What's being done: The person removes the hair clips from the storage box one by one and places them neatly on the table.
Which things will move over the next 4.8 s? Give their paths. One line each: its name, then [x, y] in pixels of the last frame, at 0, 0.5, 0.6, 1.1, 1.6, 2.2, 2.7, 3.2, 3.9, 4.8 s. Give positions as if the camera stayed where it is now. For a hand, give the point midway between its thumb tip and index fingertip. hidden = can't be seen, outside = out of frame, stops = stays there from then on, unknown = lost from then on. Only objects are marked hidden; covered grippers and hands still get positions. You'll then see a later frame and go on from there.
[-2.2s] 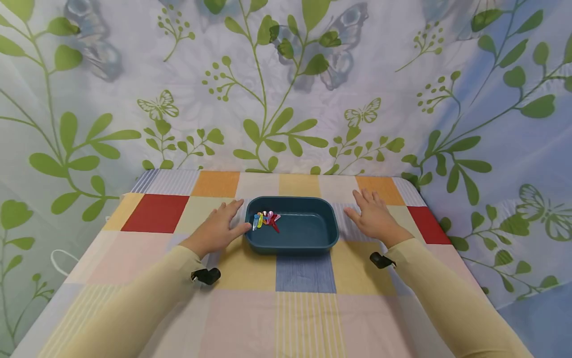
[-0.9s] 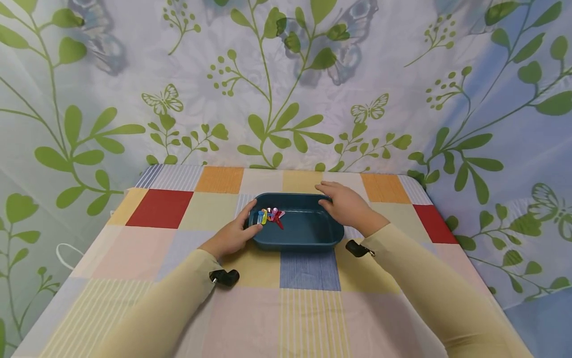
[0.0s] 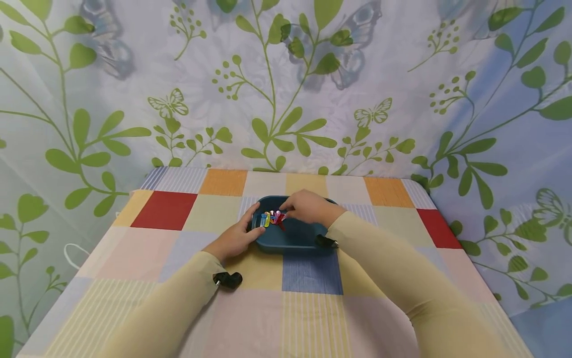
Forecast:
red hair clip: [281, 225] [280, 221] [280, 222] [280, 222] [281, 223] [279, 223] [278, 223] [277, 221] [307, 192] [353, 208]
right hand: [287, 214] [284, 221] [283, 223] [282, 227] [283, 228] [285, 228] [285, 229] [284, 224] [308, 193] [356, 209]

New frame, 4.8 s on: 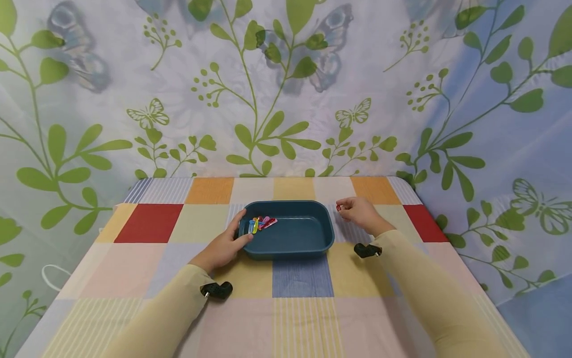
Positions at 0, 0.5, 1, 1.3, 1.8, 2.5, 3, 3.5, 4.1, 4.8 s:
right hand: [342, 208] [339, 216] [338, 217] [338, 217] [339, 218] [339, 219] [340, 220] [339, 219] [339, 200] [281, 209]

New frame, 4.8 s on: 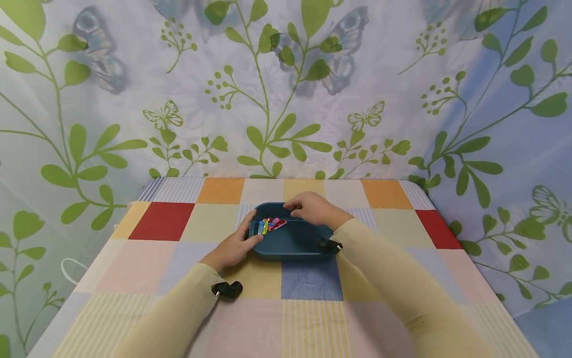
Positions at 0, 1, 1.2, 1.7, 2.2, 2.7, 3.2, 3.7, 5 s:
red hair clip: [279, 225] [279, 225] [279, 225] [280, 228] [280, 230] [280, 230] [281, 229] [281, 228] [295, 202]
right hand: [291, 211] [284, 223] [284, 224] [284, 227] [282, 229] [283, 233] [284, 231] [283, 231] [299, 204]

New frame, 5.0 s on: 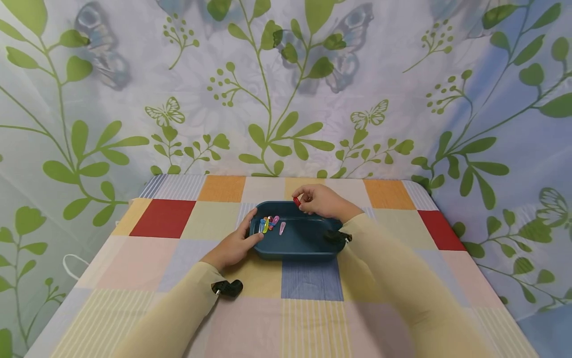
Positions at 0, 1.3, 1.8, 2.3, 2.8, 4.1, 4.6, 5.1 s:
red hair clip: [297, 201] [354, 212] [354, 217] stops
right hand: [300, 203] [358, 214] [357, 220] stops

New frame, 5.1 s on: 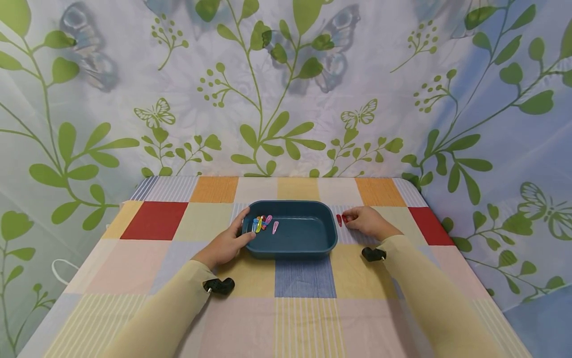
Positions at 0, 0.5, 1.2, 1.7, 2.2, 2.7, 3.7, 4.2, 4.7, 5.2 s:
right hand: [349, 221] [350, 221] [350, 213] [306, 202] [282, 215] [278, 222] [277, 227] stops

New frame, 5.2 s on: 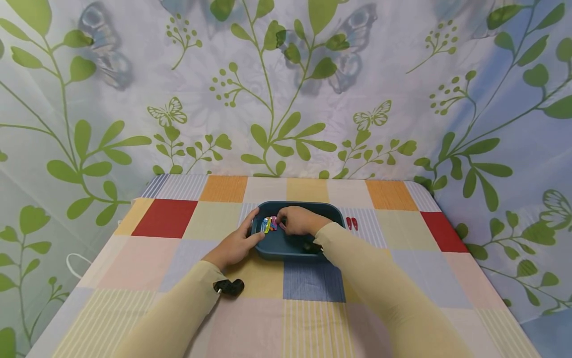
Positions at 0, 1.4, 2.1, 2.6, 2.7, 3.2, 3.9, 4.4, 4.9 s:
light pink hair clip: [282, 226] [348, 195] [366, 215] [363, 218] [361, 219] stops
right hand: [285, 228] [342, 197] [370, 217] [367, 222] stops

